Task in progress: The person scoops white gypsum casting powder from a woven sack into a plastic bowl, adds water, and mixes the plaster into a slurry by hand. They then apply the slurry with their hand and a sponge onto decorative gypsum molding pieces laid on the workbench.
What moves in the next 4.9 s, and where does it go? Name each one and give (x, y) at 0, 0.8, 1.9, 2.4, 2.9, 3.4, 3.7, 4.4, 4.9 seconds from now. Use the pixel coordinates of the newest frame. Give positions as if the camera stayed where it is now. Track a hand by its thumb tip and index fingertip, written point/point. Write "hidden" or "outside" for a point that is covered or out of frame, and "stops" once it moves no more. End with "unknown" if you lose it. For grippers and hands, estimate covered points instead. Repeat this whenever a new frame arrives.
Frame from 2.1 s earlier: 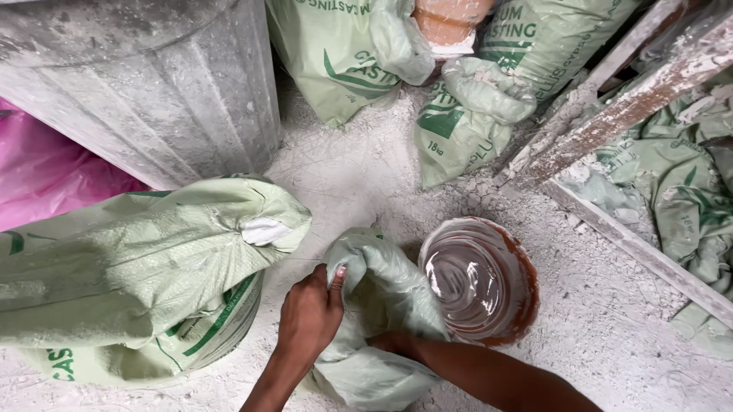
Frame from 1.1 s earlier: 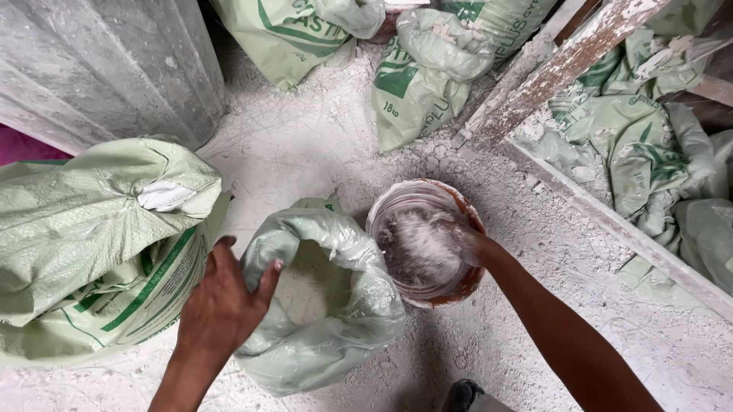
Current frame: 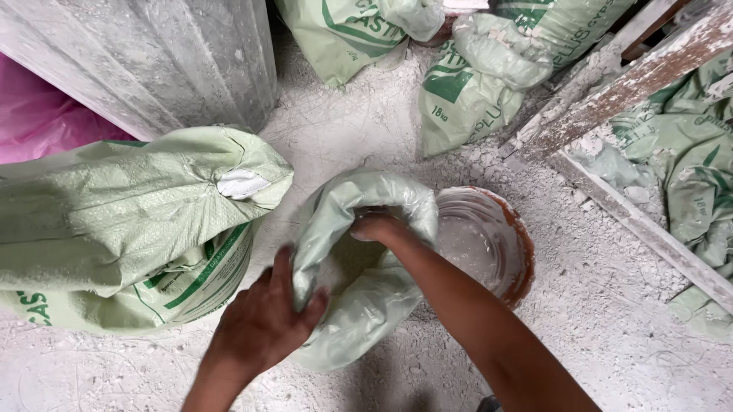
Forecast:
small green woven sack with rolled plastic liner: (357, 269) (357, 266) (348, 294) (342, 282) (345, 246) (351, 243) (340, 240) (352, 276) (361, 279)
left hand: (319, 289)/(284, 244) (324, 240)/(317, 226) (369, 285)/(369, 254) (326, 268)/(322, 244) (273, 240)/(261, 217) (314, 236)/(309, 218) (315, 235)/(310, 219) (320, 236)/(295, 220) (321, 232)/(291, 217)
right hand: (346, 217)/(349, 206) (322, 309)/(320, 304) (478, 231)/(465, 233) (354, 280)/(351, 280) (340, 210)/(342, 203) (342, 227)/(345, 223) (333, 258)/(335, 252) (361, 299)/(346, 289) (470, 223)/(464, 229)

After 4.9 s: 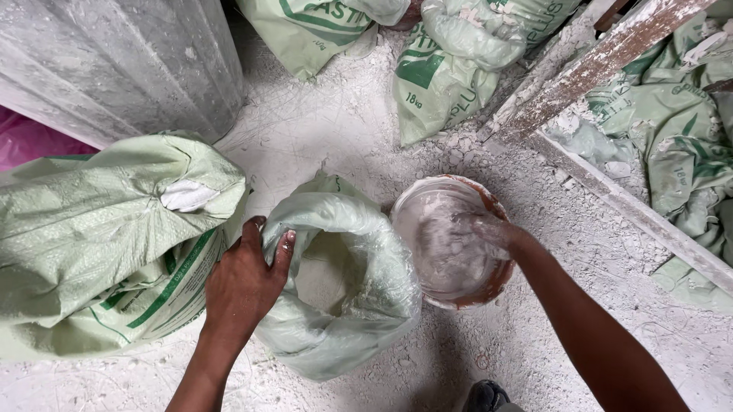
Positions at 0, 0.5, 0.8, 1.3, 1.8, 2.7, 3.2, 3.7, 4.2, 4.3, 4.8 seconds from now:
small green woven sack with rolled plastic liner: (338, 280) (340, 284) (326, 274) (338, 275) (347, 277) (357, 277) (341, 276) (328, 271) (336, 295) (338, 297) (332, 286)
left hand: (291, 236)/(261, 222) (293, 248)/(286, 251) (270, 275)/(270, 259) (298, 264)/(296, 249) (295, 250)/(294, 239) (317, 269)/(266, 238) (302, 283)/(272, 241) (289, 285)/(274, 242) (298, 281)/(288, 239) (293, 291)/(288, 244) (289, 249)/(264, 214)
right hand: (453, 211)/(449, 216) (324, 258)/(316, 249) (349, 209)/(348, 203) (325, 296)/(326, 296) (335, 312)/(340, 312) (414, 241)/(404, 240) (310, 308)/(310, 308) (324, 248)/(328, 243) (320, 329)/(315, 328) (320, 319)/(313, 316) (446, 232)/(440, 225)

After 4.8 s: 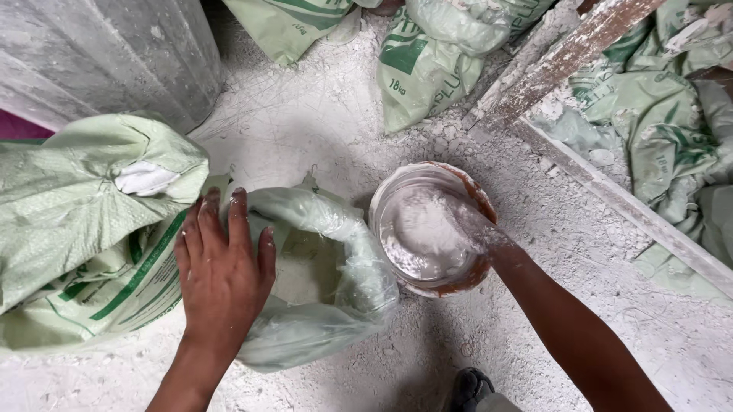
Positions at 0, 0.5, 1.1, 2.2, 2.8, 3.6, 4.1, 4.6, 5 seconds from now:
small green woven sack with rolled plastic liner: (312, 275) (301, 282) (270, 292) (300, 224) (262, 185) (279, 167) stops
orange plaster-coated plastic bucket: (433, 229) (433, 229) (433, 229) (433, 229) (433, 229) (426, 232) (611, 345) hidden hidden
left hand: (264, 235)/(236, 199) (267, 242)/(219, 220) (268, 277)/(252, 240) (234, 184)/(208, 153) (326, 247)/(313, 216) (394, 269)/(389, 277) unknown
right hand: (430, 221)/(425, 214) (362, 260)/(351, 255) (307, 286)/(307, 286) (421, 202)/(417, 206) (422, 240)/(420, 229) (452, 198)/(460, 193) (635, 293)/(649, 302) unknown

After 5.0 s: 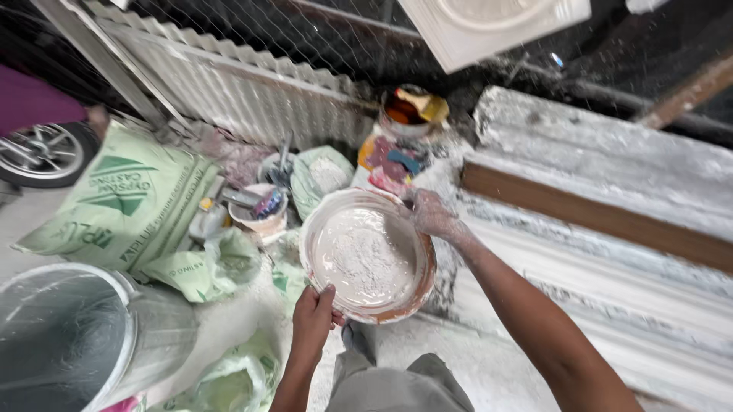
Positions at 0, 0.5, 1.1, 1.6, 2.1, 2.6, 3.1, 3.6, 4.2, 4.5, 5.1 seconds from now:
orange plaster-coated plastic bucket: (368, 255) (365, 230) (363, 228) (374, 225) stops
green gypsum sack with printed lettering and liner: (208, 268) (208, 268) (208, 268) (208, 268) (208, 268) (211, 278) (251, 298) (295, 364) outside outside (355, 388)
left hand: (331, 289)/(330, 302) (344, 272)/(347, 283) (338, 266)/(344, 276) (294, 310)/(320, 310) (242, 304)/(241, 308) (204, 281)/(202, 276) (189, 351)/(193, 339) outside outside outside outside
right hand: (400, 211)/(402, 207) (376, 181)/(373, 179) (381, 183)/(378, 177) (335, 254)/(323, 242) (320, 333)/(317, 333) (336, 357)/(339, 359) (301, 344)/(300, 341) (301, 384)/(299, 370) (368, 389)/(354, 371) outside/(364, 388) outside

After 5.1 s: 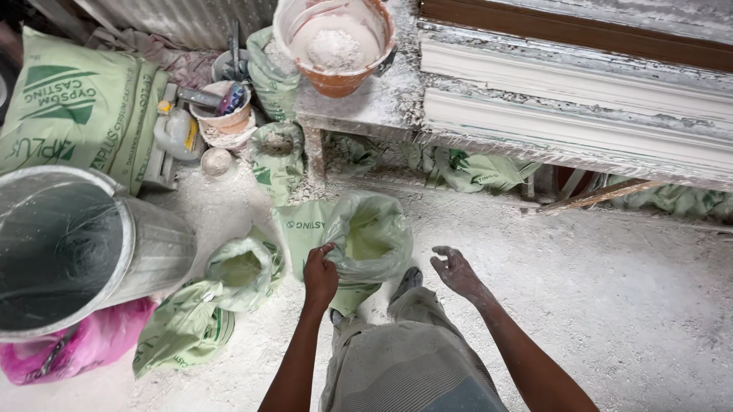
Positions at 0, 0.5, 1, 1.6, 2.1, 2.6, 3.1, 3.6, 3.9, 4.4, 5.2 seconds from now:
orange plaster-coated plastic bucket: (334, 44) (334, 44) (334, 44) (334, 44) (334, 44) (334, 44) (323, 46) (326, 41) (324, 39) stops
green gypsum sack with printed lettering and liner: (349, 240) (404, 213) hidden hidden hidden hidden hidden hidden hidden hidden hidden
left hand: (326, 262)/(332, 245) (383, 216)/(389, 205) (410, 165)/(411, 155) (321, 191)/(315, 187) (286, 132)/(282, 131) (302, 107)/(280, 111) (294, 91)/(272, 98) (297, 79)/(280, 83) (303, 90)/(292, 100) (298, 90)/(280, 98) (296, 90)/(275, 98)
right hand: (432, 260)/(436, 250) (462, 225)/(457, 220) (479, 203)/(471, 203) (414, 110)/(407, 116) (374, 28)/(368, 30) (351, 31)/(342, 33) (323, 78)/(303, 68) (340, 51)/(332, 52) (347, 39)/(336, 40) (334, 37)/(326, 38) (330, 40)/(323, 41)

